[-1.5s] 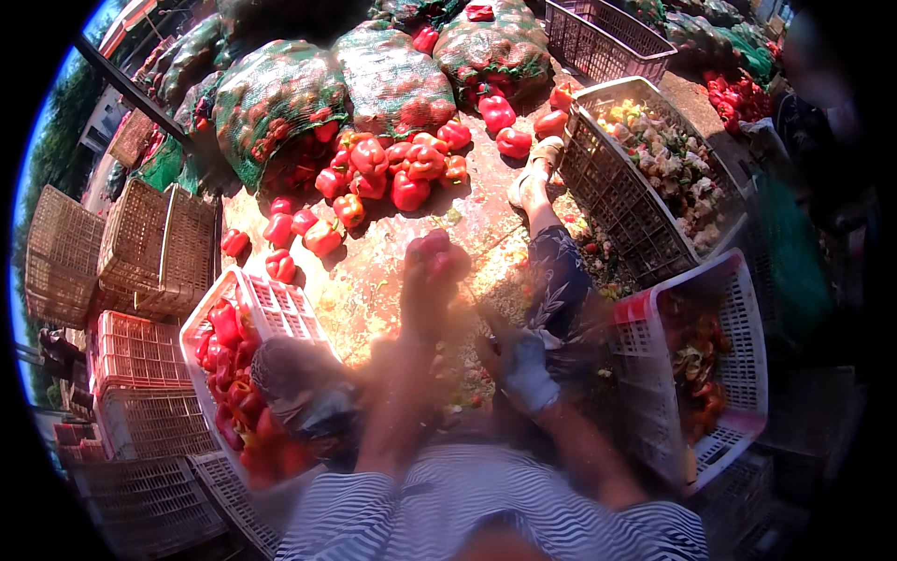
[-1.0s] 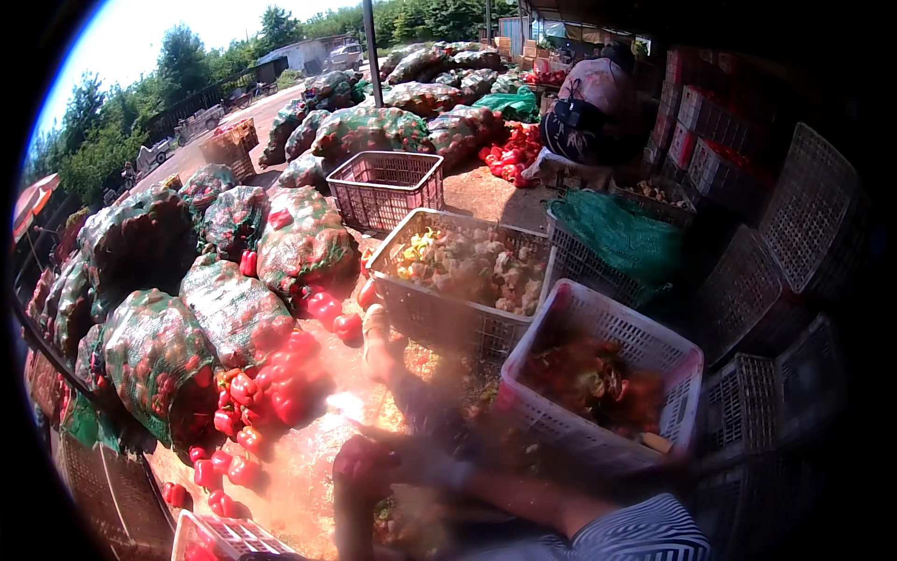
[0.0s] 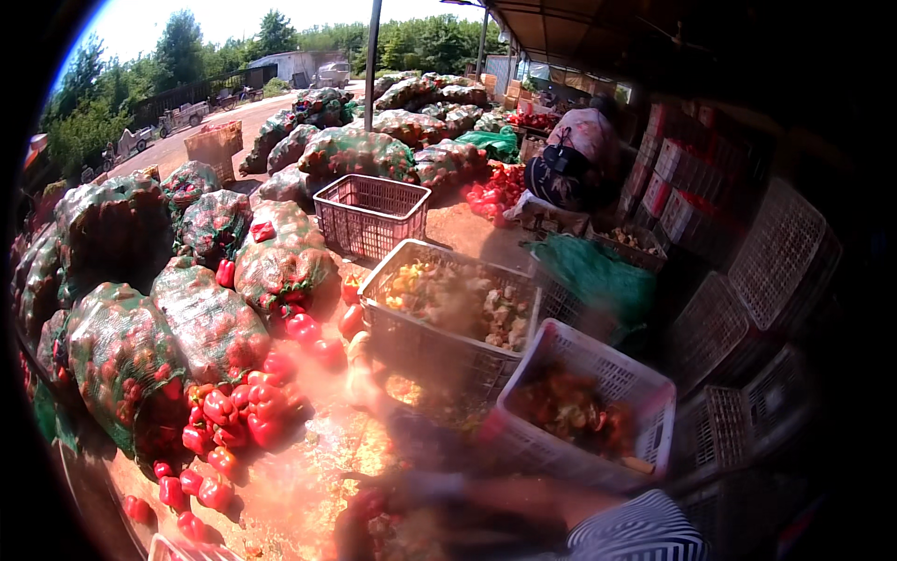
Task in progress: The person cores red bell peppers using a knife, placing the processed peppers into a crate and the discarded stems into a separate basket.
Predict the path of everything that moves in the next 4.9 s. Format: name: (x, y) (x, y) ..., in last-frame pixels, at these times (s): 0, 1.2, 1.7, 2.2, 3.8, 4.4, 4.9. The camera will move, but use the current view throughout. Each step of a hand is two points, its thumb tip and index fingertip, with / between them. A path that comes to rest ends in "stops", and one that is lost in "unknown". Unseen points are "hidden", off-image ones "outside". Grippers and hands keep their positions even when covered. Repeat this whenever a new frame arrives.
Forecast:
curved knife: hidden hidden (398, 375) (411, 369) (336, 436) (360, 466) (321, 436)
red bell pepper: (367, 505) (354, 497) (334, 502) (192, 545) hidden hidden hidden
orange-red bell pepper: (221, 459) (221, 459) (221, 459) (221, 459) (221, 459) (222, 456) (248, 449)
left hand: (361, 511)/(372, 496) (335, 522)/(358, 503) (312, 516)/(319, 490) outside/(174, 544) (223, 497)/(203, 479) (237, 464)/(207, 460) (263, 458)/(229, 440)
right hand: (378, 491)/(374, 497) (373, 528)/(352, 511) (386, 403)/(378, 395) (400, 385)/(396, 371) (335, 455)/(333, 452) (354, 477)/(336, 459) (320, 445)/(322, 444)

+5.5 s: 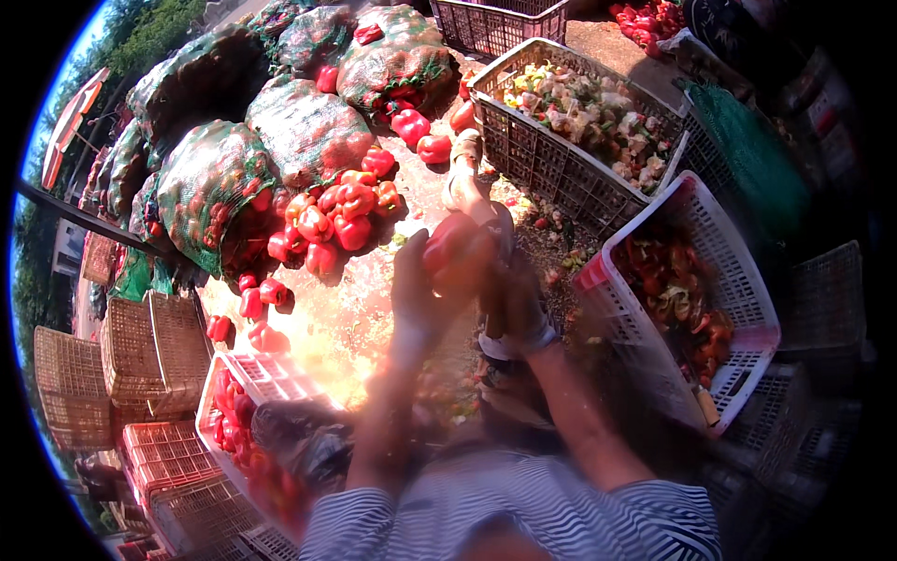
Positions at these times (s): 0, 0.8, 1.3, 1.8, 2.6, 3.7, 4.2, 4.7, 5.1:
curved knife: (503, 238) (613, 302) (642, 282) (692, 275) (622, 302) (608, 287) (629, 272) (565, 321) (596, 329)
orange-red bell pepper: (457, 252) (598, 292) (631, 287) (640, 282) (571, 285) (572, 307) (561, 291) (558, 304) (578, 329)
left hand: (474, 283)/(424, 235) (599, 316)/(576, 271) (630, 312)/(614, 269) (653, 298)/(634, 256) (565, 272)/(559, 253) (560, 288)/(570, 278) (523, 274)/(546, 270) (547, 280)/(568, 280) (573, 295)/(586, 297)
right hand: (489, 261)/(480, 243) (607, 314)/(620, 275) (640, 306)/(655, 259) (682, 293)/(685, 278) (603, 315)/(627, 265) (589, 313)/(583, 280) (595, 295)/(603, 268) (558, 348)/(567, 315) (575, 361)/(576, 344)

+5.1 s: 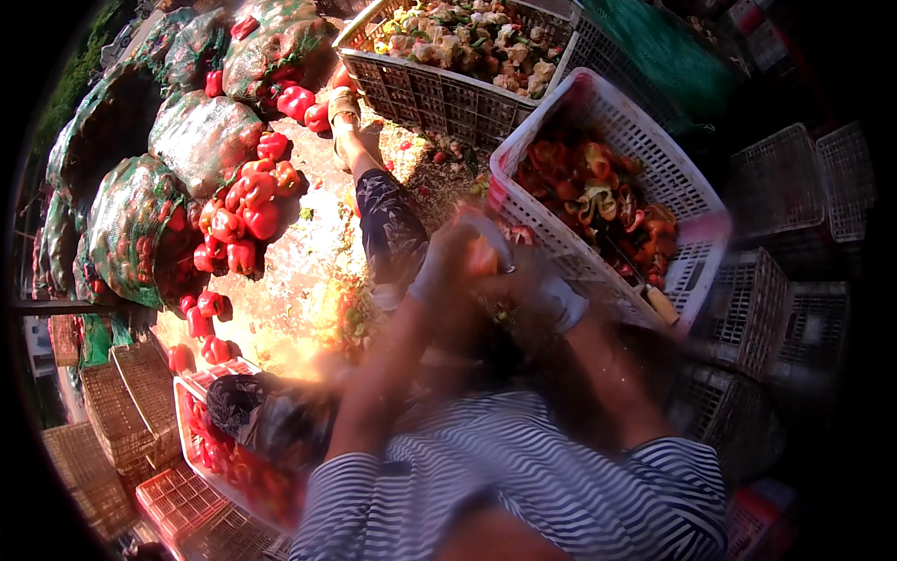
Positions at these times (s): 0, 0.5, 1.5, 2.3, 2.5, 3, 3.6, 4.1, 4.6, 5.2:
curved knife: (498, 245) (534, 228) (509, 40) (400, 132) (371, 163) (308, 242) (346, 116) (377, 133) (338, 181) (353, 263)
orange-red bell pepper: (476, 250) (480, 227) (196, 501) (236, 539) (298, 519) (301, 518) hidden hidden hidden hidden
red bell pepper: hidden hidden (365, 200) (365, 200) (365, 200) (365, 200) (365, 200) (374, 192) (326, 232) (300, 257)
pepper core with stem: hidden (504, 305) (474, 49) hidden hidden hidden hidden hidden hidden hidden
left hand: (469, 216)/(484, 216) (453, 190)/(474, 188) (183, 502)/(182, 493) (228, 533)/(223, 538) (295, 510)/(283, 514) (314, 503)/(301, 503) (227, 394)/(217, 381) (380, 186)/(359, 188) (332, 237)/(308, 224) (308, 266)/(274, 251)
right hand: (481, 284)/(480, 266) (500, 267)/(492, 259) (482, 69)/(499, 42) (346, 189)/(340, 166) (320, 221)/(301, 198) (314, 264)/(290, 241) (320, 118)/(324, 113) (360, 121)/(358, 125) (333, 199)/(342, 180) (352, 287)/(339, 240)

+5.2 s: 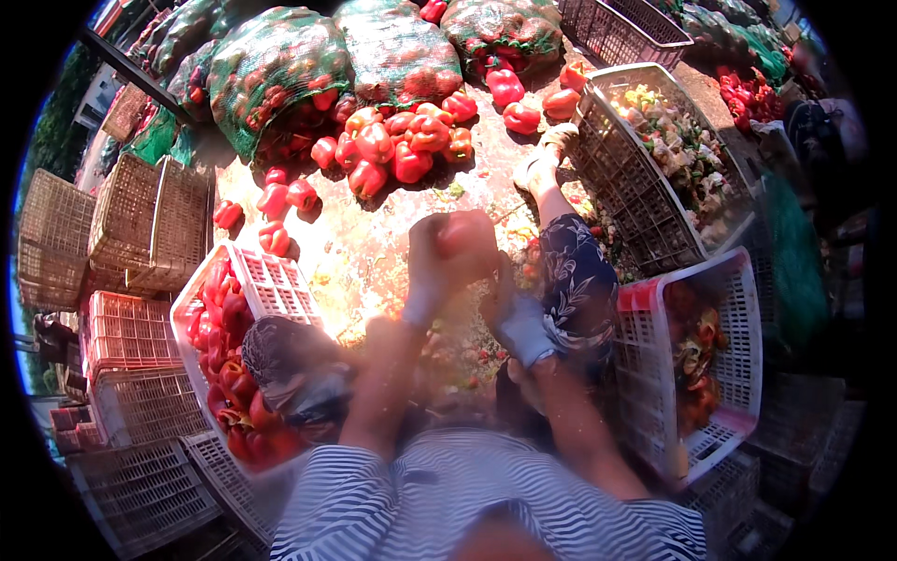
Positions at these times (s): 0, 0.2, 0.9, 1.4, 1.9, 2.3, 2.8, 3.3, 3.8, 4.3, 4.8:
curved knife: (502, 278) (495, 300) hidden hidden hidden hidden hidden hidden (532, 243) (547, 228) hidden
red bell pepper: (465, 240) (469, 263) (485, 287) (471, 293) (478, 304) (454, 298) (449, 293) (459, 293) (457, 300) (472, 302) (453, 308)
pepper core with stem: hidden hidden hidden hidden hidden hidden hidden hidden (503, 272) (526, 262) (493, 301)
left hand: (468, 254)/(442, 214) (463, 265)/(447, 238) (488, 299)/(454, 251) (476, 303)/(455, 268) (474, 315)/(461, 279) (427, 286)/(435, 270) (418, 277)/(442, 266) (433, 280)/(449, 264) (421, 292)/(440, 260) (432, 289)/(451, 261) (427, 296)/(443, 269)
right hand: (487, 297)/(502, 248) (494, 331)/(502, 287) (487, 307)/(506, 239) (482, 318)/(504, 257) (492, 326)/(508, 262) (493, 313)/(488, 272) (466, 330)/(455, 303) (473, 300)/(474, 280) (533, 258)/(507, 261) (540, 253)/(519, 250) (482, 309)/(488, 283)

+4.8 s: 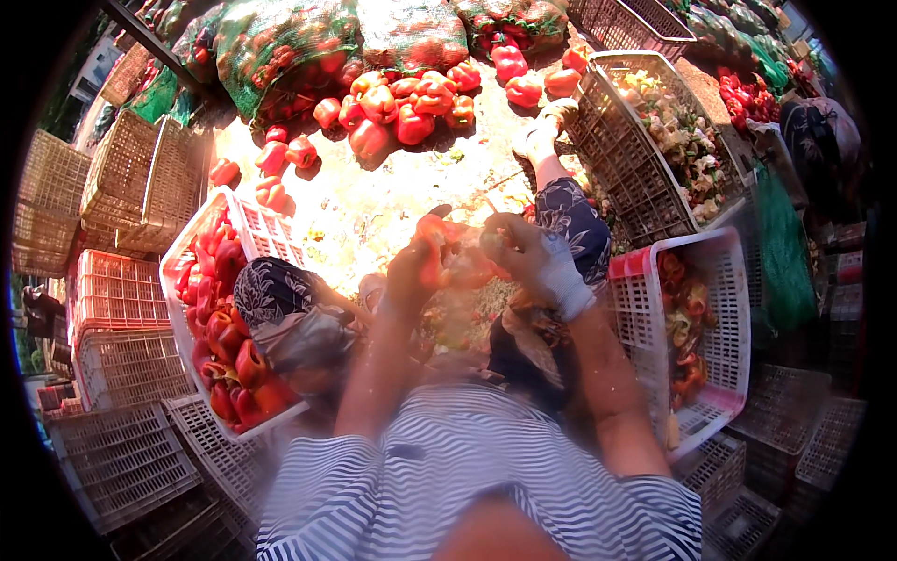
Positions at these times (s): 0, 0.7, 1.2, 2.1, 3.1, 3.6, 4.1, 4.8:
red bell pepper: (455, 252) (465, 256) (472, 253) (484, 251) (362, 244) (115, 334) (176, 276) (176, 279)
pepper core with stem: (496, 244) (527, 217) (497, 264) hidden hidden hidden hidden hidden
left hand: (432, 236)/(447, 215) (434, 243)/(449, 219) (459, 249)/(462, 223) (449, 247)/(453, 220) (303, 243)/(324, 209) (100, 344)/(94, 327) (196, 278)/(180, 264) (180, 279)/(166, 282)
right hand: (486, 250)/(491, 229) (509, 220)/(524, 199) (490, 265)/(502, 250) (672, 157)/(697, 134) (590, 186)/(601, 175) (617, 94)/(624, 84) (500, 190)/(500, 186) (443, 235)/(446, 224)

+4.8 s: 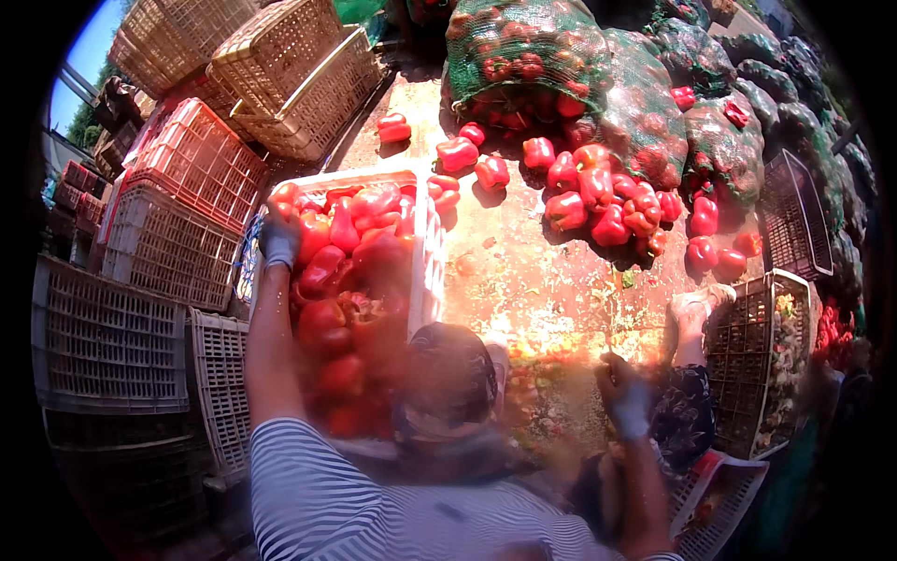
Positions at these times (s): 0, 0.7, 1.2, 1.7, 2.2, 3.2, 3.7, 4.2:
curved knife: hidden (672, 333) (644, 342) (649, 348) (643, 345) (722, 349) (720, 460) (715, 501)
red bell pepper: (566, 212) (566, 212) (570, 212) (565, 213) (537, 236) (625, 289) (719, 440) (726, 476)
left hand: (293, 209)/(273, 200) (346, 169)/(340, 140) (570, 228)/(566, 206) (570, 231)/(565, 193) (545, 220)/(532, 228) (638, 288)/(636, 284) (736, 466)/(737, 420) (720, 516)/(745, 461)
right hand: (601, 370)/(607, 360) (663, 336)/(650, 333) (632, 354)/(625, 346) (638, 366)/(630, 356) (640, 354)/(623, 347) (706, 365)/(702, 347) (707, 479)/(743, 463) (695, 515)/(737, 507)

